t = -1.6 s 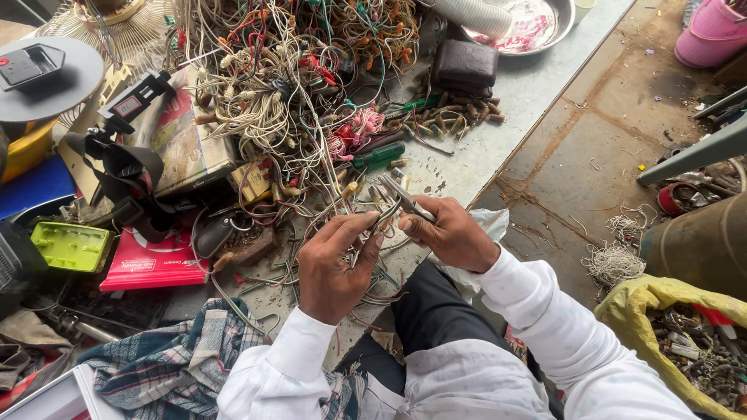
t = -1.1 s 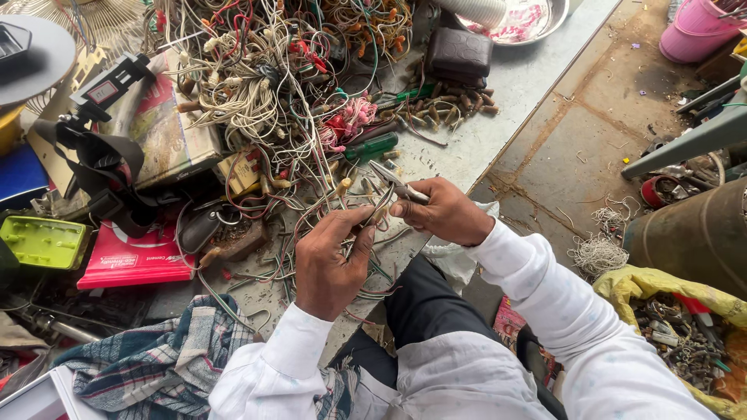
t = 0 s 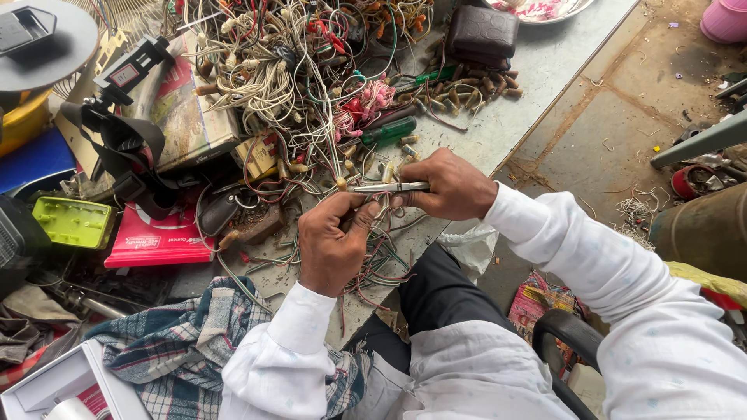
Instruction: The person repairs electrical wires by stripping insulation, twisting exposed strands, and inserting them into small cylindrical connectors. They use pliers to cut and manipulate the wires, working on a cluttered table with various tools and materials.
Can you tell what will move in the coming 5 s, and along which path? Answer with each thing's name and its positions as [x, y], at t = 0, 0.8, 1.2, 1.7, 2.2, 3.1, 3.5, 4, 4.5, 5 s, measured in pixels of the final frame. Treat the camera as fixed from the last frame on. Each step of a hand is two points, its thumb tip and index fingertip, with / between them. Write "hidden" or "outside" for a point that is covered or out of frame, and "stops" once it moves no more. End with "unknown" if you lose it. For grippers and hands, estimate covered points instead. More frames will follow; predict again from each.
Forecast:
metal needle-nose pliers: [393, 188] [371, 192] [370, 193] [365, 192] [364, 192] [415, 127] [458, 92] [486, 106] [466, 162] [459, 162]
short twin wire piece: [376, 205] [347, 195] [342, 196] [337, 200] [338, 201] [325, 193] [345, 191] [343, 196] hidden hidden
left hand: [376, 205]/[369, 202] [359, 201]/[351, 201] [354, 199]/[344, 204] [352, 198]/[343, 210] [349, 198]/[339, 206] [343, 194]/[337, 208] [351, 201]/[354, 196] [347, 202]/[349, 197] [315, 197]/[326, 186] [326, 194]/[332, 184]
right hand: [396, 206]/[406, 192] [381, 209]/[365, 210] [372, 213]/[369, 215] [375, 212]/[360, 210] [373, 218]/[366, 220] [418, 151]/[418, 165] [464, 111]/[451, 118] [482, 122]/[465, 121] [470, 177]/[477, 160] [454, 172]/[470, 151]

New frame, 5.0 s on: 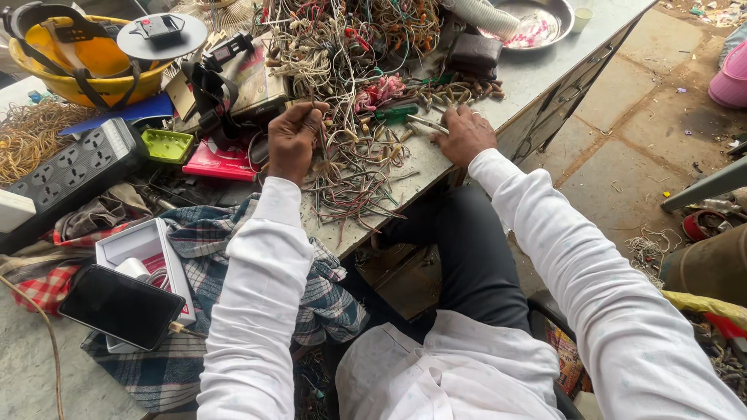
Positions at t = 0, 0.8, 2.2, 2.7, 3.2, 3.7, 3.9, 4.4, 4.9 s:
metal needle-nose pliers: [437, 127] [429, 59] [404, 64] [481, 34] [493, 44] [505, 43] [530, 45] [522, 50] [505, 60]
twin wire piece with cream connector: [315, 114] [359, 107] [370, 109] [423, 76] [435, 87] [435, 82] [438, 77] [429, 73] [426, 84]
left hand: [320, 111]/[326, 105] [350, 137]/[350, 119] [371, 114]/[373, 101] [421, 84]/[419, 75] [426, 100]/[432, 90] [419, 106]/[426, 102] [419, 107]/[415, 98] [393, 74]/[388, 79] [416, 93]/[415, 88]
right hand: [431, 134]/[447, 121] [393, 81]/[404, 82] [378, 99]/[395, 87] [434, 66]/[455, 56] [449, 70]/[467, 67] [458, 69]/[477, 65] [476, 63]/[495, 63] [473, 65]/[491, 65] [451, 78]/[475, 72]

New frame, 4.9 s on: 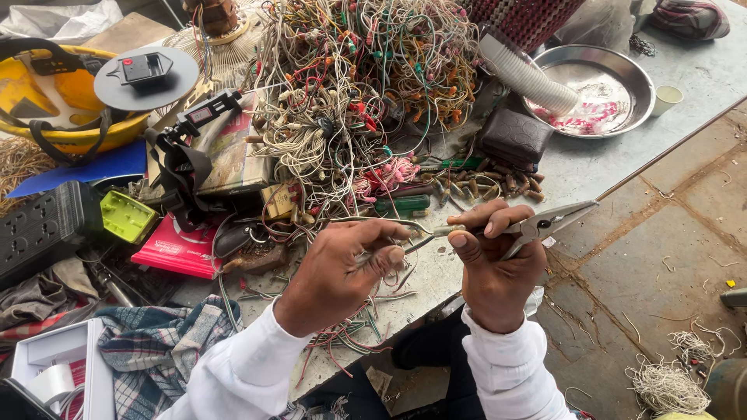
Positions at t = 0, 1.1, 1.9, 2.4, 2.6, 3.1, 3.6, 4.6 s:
metal needle-nose pliers: [535, 226] [509, 229] [490, 234] [477, 248] [481, 245] [509, 226] [491, 228] [492, 206]
twin wire piece with cream connector: [418, 239] [396, 237] [402, 243] [391, 258] [393, 266] [411, 256] [408, 257] [403, 240]
left hand: [402, 255]/[403, 239] [373, 240]/[381, 228] [400, 254]/[399, 244] [365, 255]/[388, 238] [370, 258]/[391, 252] [402, 272]/[411, 258] [407, 268]/[413, 261] [402, 249]/[401, 241]
right hand: [454, 236]/[489, 230] [434, 245]/[467, 238] [425, 250]/[453, 240] [417, 262]/[443, 252] [418, 267]/[446, 256] [432, 243]/[468, 237] [426, 254]/[455, 242] [432, 232]/[457, 225]

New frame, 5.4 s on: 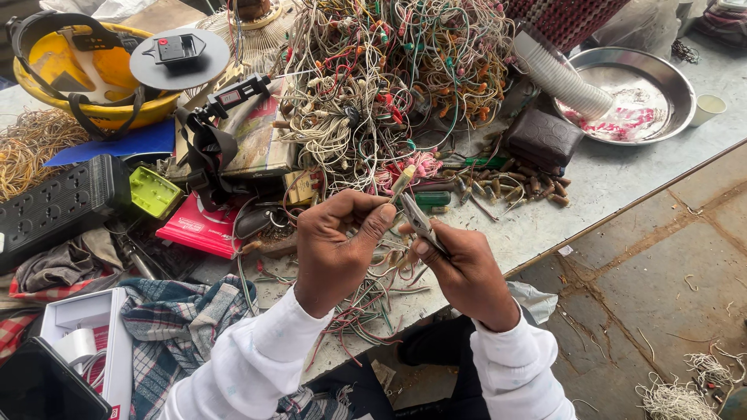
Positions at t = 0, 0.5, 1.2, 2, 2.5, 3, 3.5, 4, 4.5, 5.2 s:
metal needle-nose pliers: [420, 222] [424, 224] [426, 226] [436, 225] [432, 215] [428, 215] [429, 216] [431, 216] [435, 216] [487, 189]
twin wire piece with cream connector: [391, 199] [398, 206] [412, 223] [420, 224] [415, 213] [407, 210] [412, 212] [414, 213] [417, 215] [410, 214]
left hand: [389, 211]/[389, 206] [398, 216]/[398, 212] [414, 231]/[412, 225] [412, 229]/[411, 234] [402, 218]/[400, 220] [395, 215]/[394, 217] [403, 219]/[399, 219] [405, 221]/[400, 222] [407, 224]/[403, 225] [408, 217]/[402, 213]
right hand: [414, 242]/[402, 231] [420, 232]/[420, 207] [416, 235]/[421, 226] [410, 248]/[405, 247] [422, 237]/[421, 254] [429, 231]/[397, 236] [425, 240]/[398, 226] [430, 232]/[402, 231] [436, 226]/[421, 249] [491, 202]/[456, 193]

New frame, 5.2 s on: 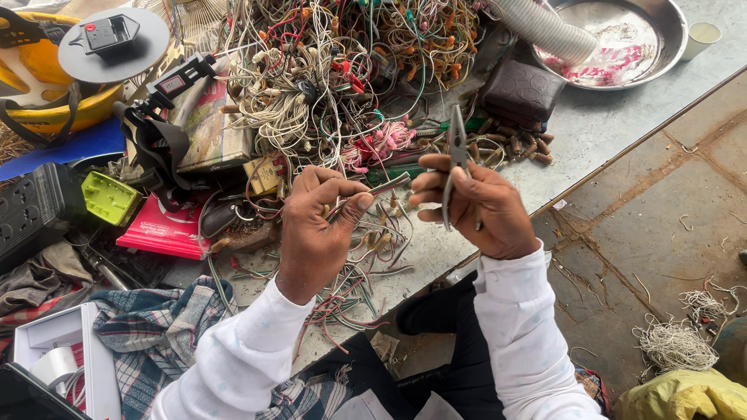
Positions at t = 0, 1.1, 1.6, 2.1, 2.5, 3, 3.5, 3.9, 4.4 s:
metal needle-nose pliers: [458, 153] [441, 183] [445, 181] [422, 206] [509, 187] [516, 166] [400, 230] [433, 197] [507, 217]
twin wire piece with cream connector: [373, 191] [361, 206] [352, 210] [344, 204] hidden hidden hidden hidden hidden
short grey wire piece: hidden hidden hidden hidden [459, 201] [459, 176] [372, 260] [371, 252] [443, 226]
red-green wire with tan connector: hidden hidden hidden hidden [350, 234] [362, 229] [252, 168] [356, 204] [373, 222]
left hand: [371, 195]/[365, 191] [347, 226]/[353, 230] [348, 254]/[340, 248] [354, 237]/[342, 230] [357, 242]/[345, 228] [341, 235]/[360, 226] [270, 166]/[243, 103] [345, 218]/[308, 136] [345, 220]/[348, 194]
right hand: [462, 168]/[426, 161] [412, 218]/[423, 210] [416, 219]/[429, 210] [419, 238]/[425, 221] [491, 212]/[502, 205] [488, 197]/[505, 191] [392, 256]/[402, 246] [374, 237]/[403, 222] [423, 234]/[457, 229]

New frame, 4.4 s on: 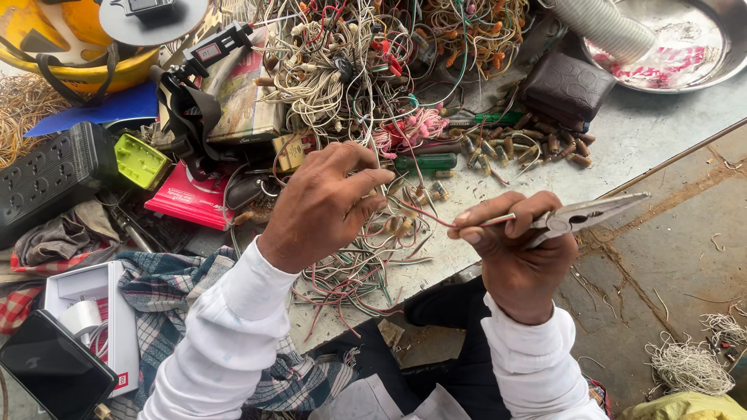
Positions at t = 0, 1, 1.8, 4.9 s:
metal needle-nose pliers: [564, 219] [489, 186] [500, 200] [536, 225]
short grey wire piece: [490, 222] [430, 278] hidden hidden
red-green wire with tan connector: [414, 210] [421, 207] [419, 214] [415, 265]
left hand: [383, 204]/[390, 178] [411, 220]/[421, 203] [412, 222]/[420, 207] outside
right hand: [467, 228]/[505, 227] [433, 233]/[462, 213] [430, 236]/[465, 219] [465, 238]/[499, 233]

